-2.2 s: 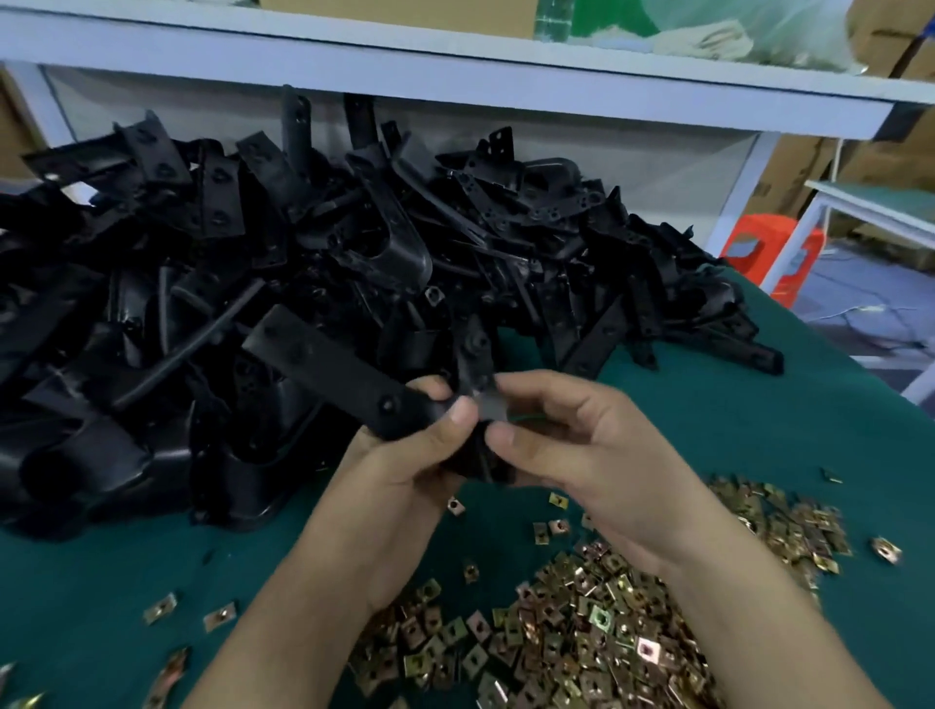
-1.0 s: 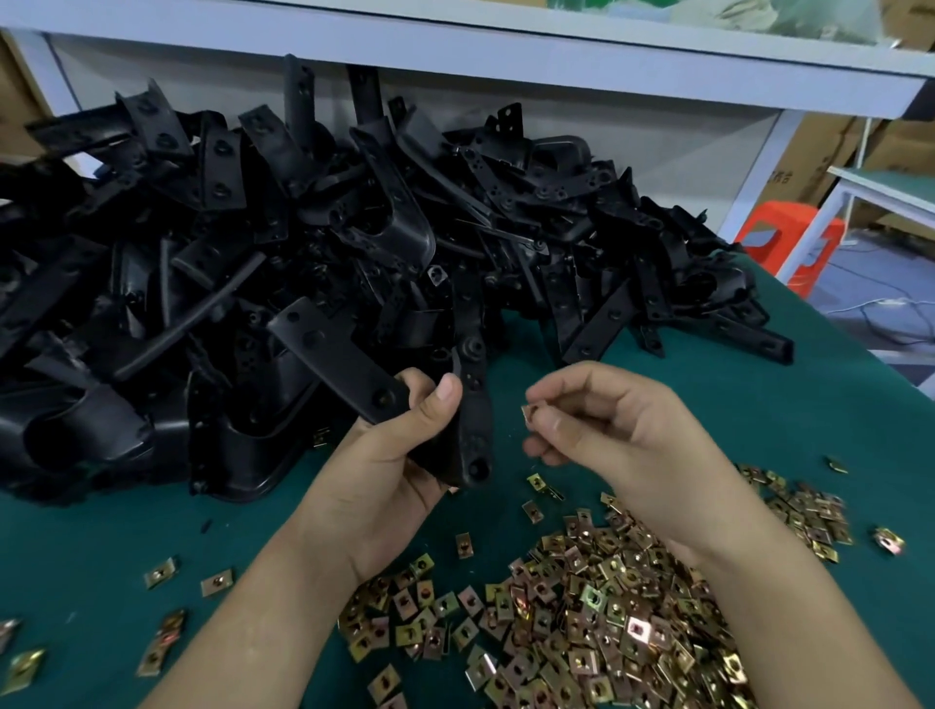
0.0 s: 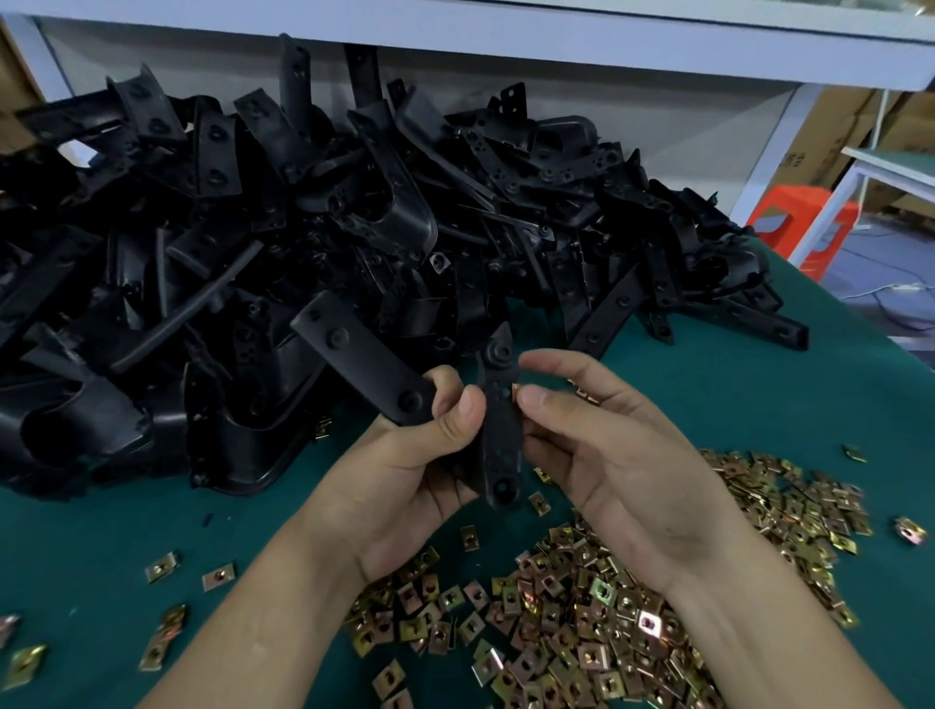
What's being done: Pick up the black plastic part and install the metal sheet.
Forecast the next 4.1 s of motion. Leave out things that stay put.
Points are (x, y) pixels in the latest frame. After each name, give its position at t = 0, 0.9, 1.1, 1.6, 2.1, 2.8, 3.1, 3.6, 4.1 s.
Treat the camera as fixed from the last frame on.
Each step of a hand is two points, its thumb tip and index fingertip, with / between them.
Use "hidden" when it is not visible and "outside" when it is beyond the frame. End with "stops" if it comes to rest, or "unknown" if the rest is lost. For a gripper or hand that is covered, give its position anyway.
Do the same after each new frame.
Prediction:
black plastic bracket: (412, 401) (402, 401) (404, 401) (399, 398) (398, 399) (399, 402) (393, 393) (426, 389) (504, 378)
brass metal clip: (516, 392) (495, 370) (499, 372) (495, 369) (492, 364) (487, 358) (482, 349) (500, 343) (601, 326)
brass metal clip: hidden hidden (541, 501) (530, 461) (519, 412) (503, 420) (508, 411) (515, 397) (622, 390)
left hand: (494, 398)/(441, 421) (477, 409)/(430, 409) (489, 413)/(432, 412) (488, 410)/(431, 411) (485, 406)/(432, 411) (482, 402)/(425, 410) (472, 393)/(422, 404) (432, 373)/(412, 319) (457, 358)/(414, 287)
right hand: (526, 395)/(514, 362) (543, 547)/(528, 526) (537, 509)/(539, 503) (535, 455)/(522, 457) (540, 417)/(520, 408) (512, 417)/(512, 382) (498, 402)/(506, 381) (518, 395)/(512, 339) (620, 381)/(616, 319)

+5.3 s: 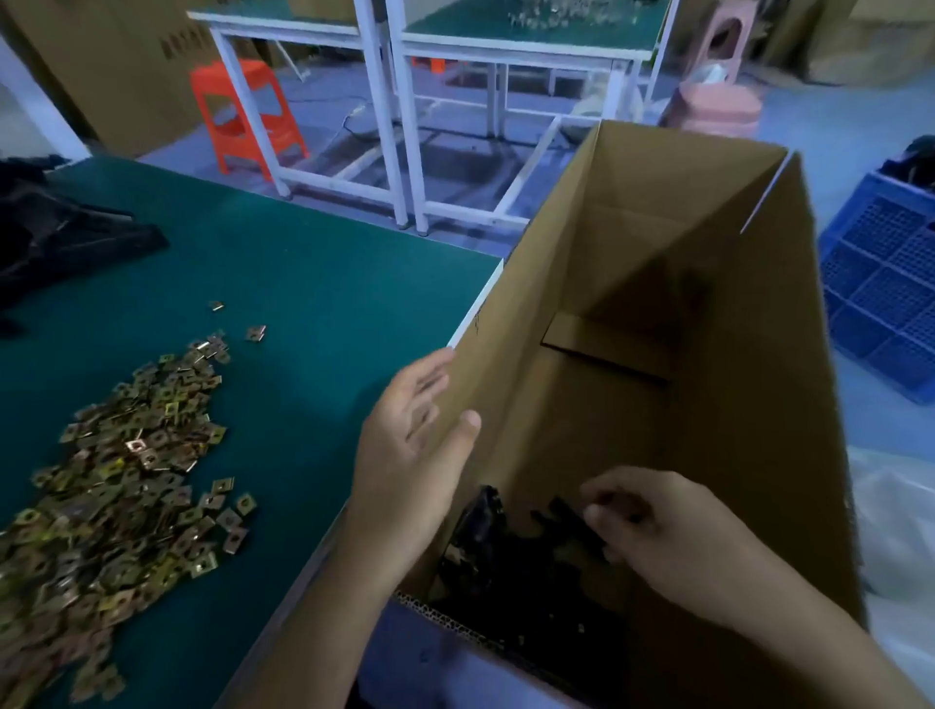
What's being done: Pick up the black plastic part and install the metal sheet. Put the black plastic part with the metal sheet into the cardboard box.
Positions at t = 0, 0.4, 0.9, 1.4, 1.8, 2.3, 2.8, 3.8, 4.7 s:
left hand: (472, 415)/(464, 350) (275, 421)/(276, 383) outside outside outside outside outside outside outside
right hand: (580, 502)/(567, 489) (314, 473)/(283, 466) outside outside outside outside (32, 545)/outside outside outside

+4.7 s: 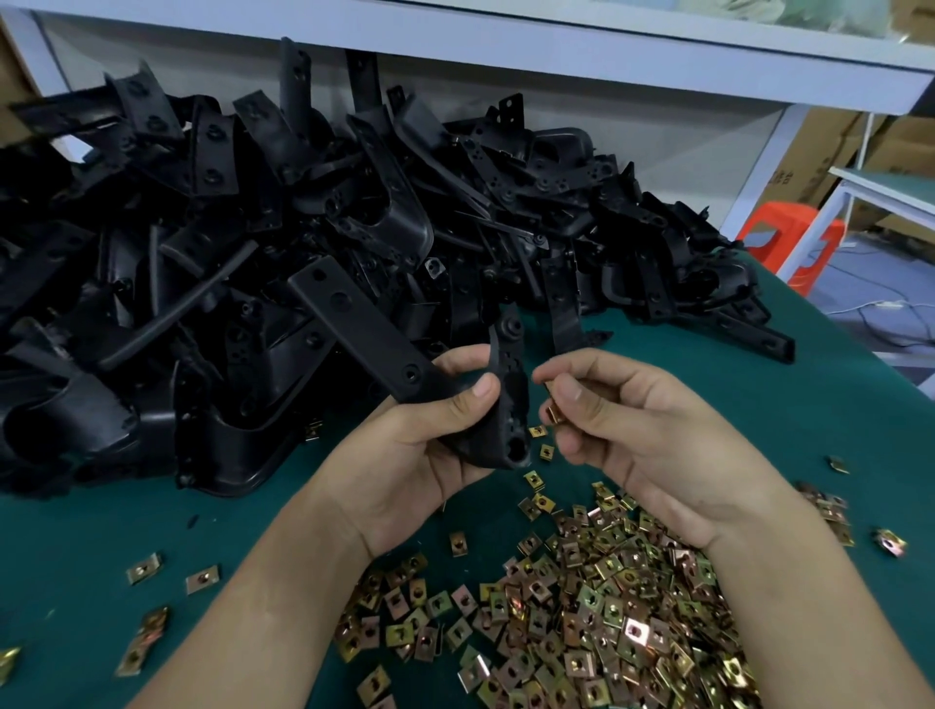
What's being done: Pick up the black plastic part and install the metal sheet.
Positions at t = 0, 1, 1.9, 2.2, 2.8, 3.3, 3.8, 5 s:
black plastic bracket: (411, 374) (414, 376) (415, 378) (422, 381) (422, 383) (426, 392) (423, 394) (387, 376)
brass metal clip: (552, 414) hidden (541, 393) (540, 380) (541, 375) (542, 392) (521, 411) (473, 347)
left hand: (499, 389)/(508, 356) (501, 389)/(517, 358) (505, 397)/(523, 366) (510, 403)/(529, 375) (509, 406)/(528, 378) (512, 420)/(531, 383) (507, 431)/(512, 388) (468, 372)/(489, 339)
right hand: (560, 394)/(532, 380) (549, 396)/(516, 364) (548, 383)/(519, 379) (552, 363)/(529, 376) (556, 355)/(536, 381) (551, 383)/(549, 412) (524, 404)/(517, 427) (522, 404)/(505, 374)

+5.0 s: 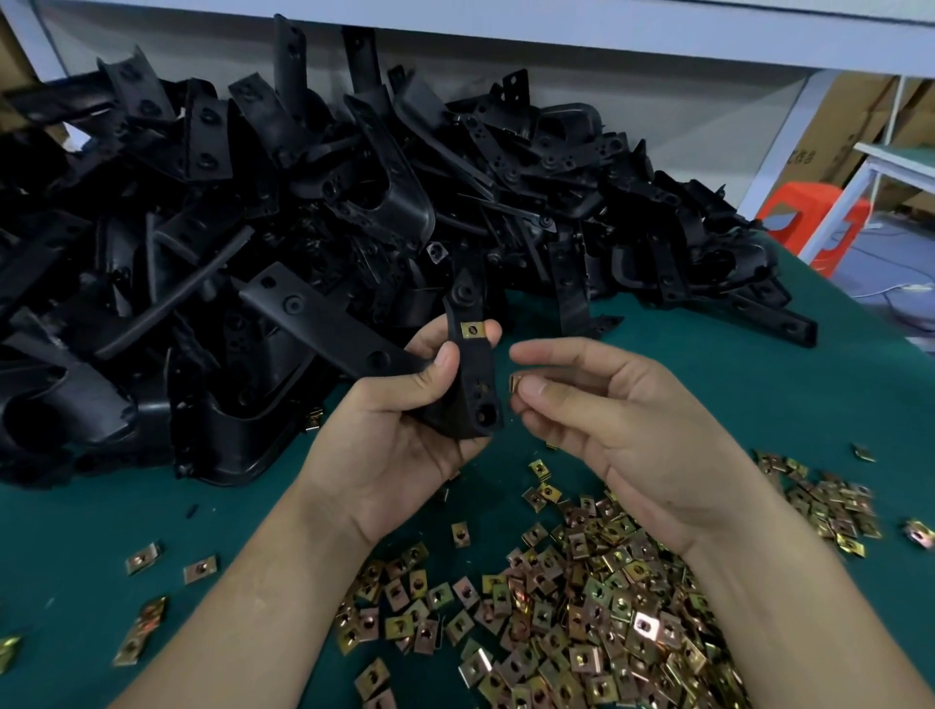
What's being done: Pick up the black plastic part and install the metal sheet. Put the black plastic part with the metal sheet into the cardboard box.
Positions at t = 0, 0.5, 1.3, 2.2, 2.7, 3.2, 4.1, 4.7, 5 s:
black plastic bracket: (383, 361) (394, 362) (408, 365) (413, 371) (524, 367) outside hidden hidden hidden
brass metal clip: (472, 330) (486, 331) (506, 356) (510, 350) (645, 333) outside hidden hidden hidden
brass metal clip: (514, 384) (512, 399) (509, 423) hidden hidden outside hidden hidden hidden
left hand: (467, 356)/(490, 322) (474, 357)/(506, 328) (494, 376)/(524, 354) (501, 384)/(497, 357) (495, 339)/(471, 263) outside outside (423, 417)/(430, 352) (410, 402)/(417, 355)
right hand: (524, 389)/(507, 358) (522, 389)/(503, 361) (521, 434)/(524, 398) (486, 404)/(499, 332) (625, 401)/(647, 324) outside outside (561, 421)/(590, 353) (543, 336)/(596, 294)

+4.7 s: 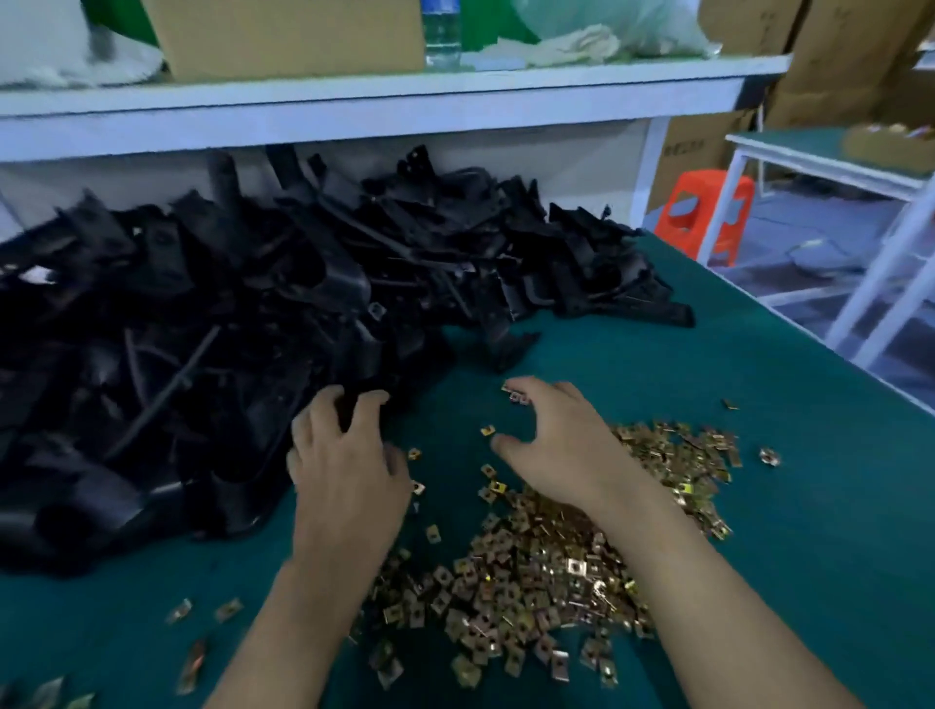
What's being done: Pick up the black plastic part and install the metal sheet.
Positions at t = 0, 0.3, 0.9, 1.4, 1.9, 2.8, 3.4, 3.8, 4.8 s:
black plastic bracket: (497, 327) (492, 317) (476, 336) (346, 425) (330, 424) (352, 429) stops
brass metal clip: hidden hidden hidden hidden (532, 471) (438, 433) (442, 407) (434, 412) (433, 420)
left hand: (385, 449)/(381, 398) (374, 440)/(372, 402) (402, 401)/(396, 384) (413, 411)/(436, 407) (371, 392)/(413, 403) (398, 406)/(429, 399) (414, 405)/(441, 398) (403, 407)/(436, 407) (413, 416)/(446, 408)
right hand: (490, 430)/(505, 373) (475, 362)/(512, 319) (539, 307)/(525, 311) (490, 420)/(475, 390) (533, 474)/(521, 468) (458, 437)/(439, 420) (446, 415)/(443, 399) (450, 428)/(440, 415) (436, 426)/(439, 399)

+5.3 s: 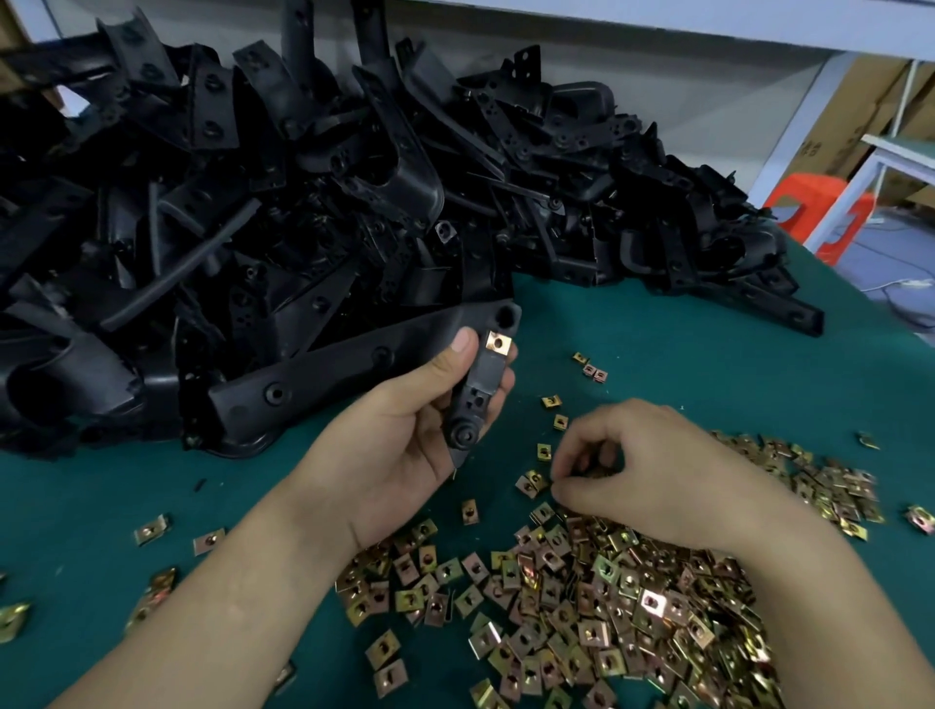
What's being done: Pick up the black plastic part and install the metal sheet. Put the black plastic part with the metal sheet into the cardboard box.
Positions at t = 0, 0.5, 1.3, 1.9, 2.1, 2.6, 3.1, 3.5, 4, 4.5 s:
black plastic bracket: (383, 357) (380, 357) (388, 361) (421, 342) (483, 294) (719, 338) outside outside hidden hidden
brass metal clip: (498, 344) (491, 326) (498, 320) (538, 307) (600, 276) (920, 303) outside hidden hidden hidden
brass metal clip: hidden (527, 434) (497, 389) (518, 373) (569, 334) outside outside hidden hidden hidden
left hand: (468, 337)/(511, 338) (454, 331)/(496, 331) (461, 336)/(509, 351) (464, 319)/(512, 329) (412, 314)/(415, 285) (647, 415)/(655, 400) outside outside outside (514, 370)/(557, 360)
right hand: (546, 490)/(553, 489) (524, 459)/(529, 455) (509, 392)/(514, 363) (523, 377)/(525, 314) (578, 341)/(587, 282) (804, 355)/(823, 331) outside outside outside (647, 321)/(730, 249)

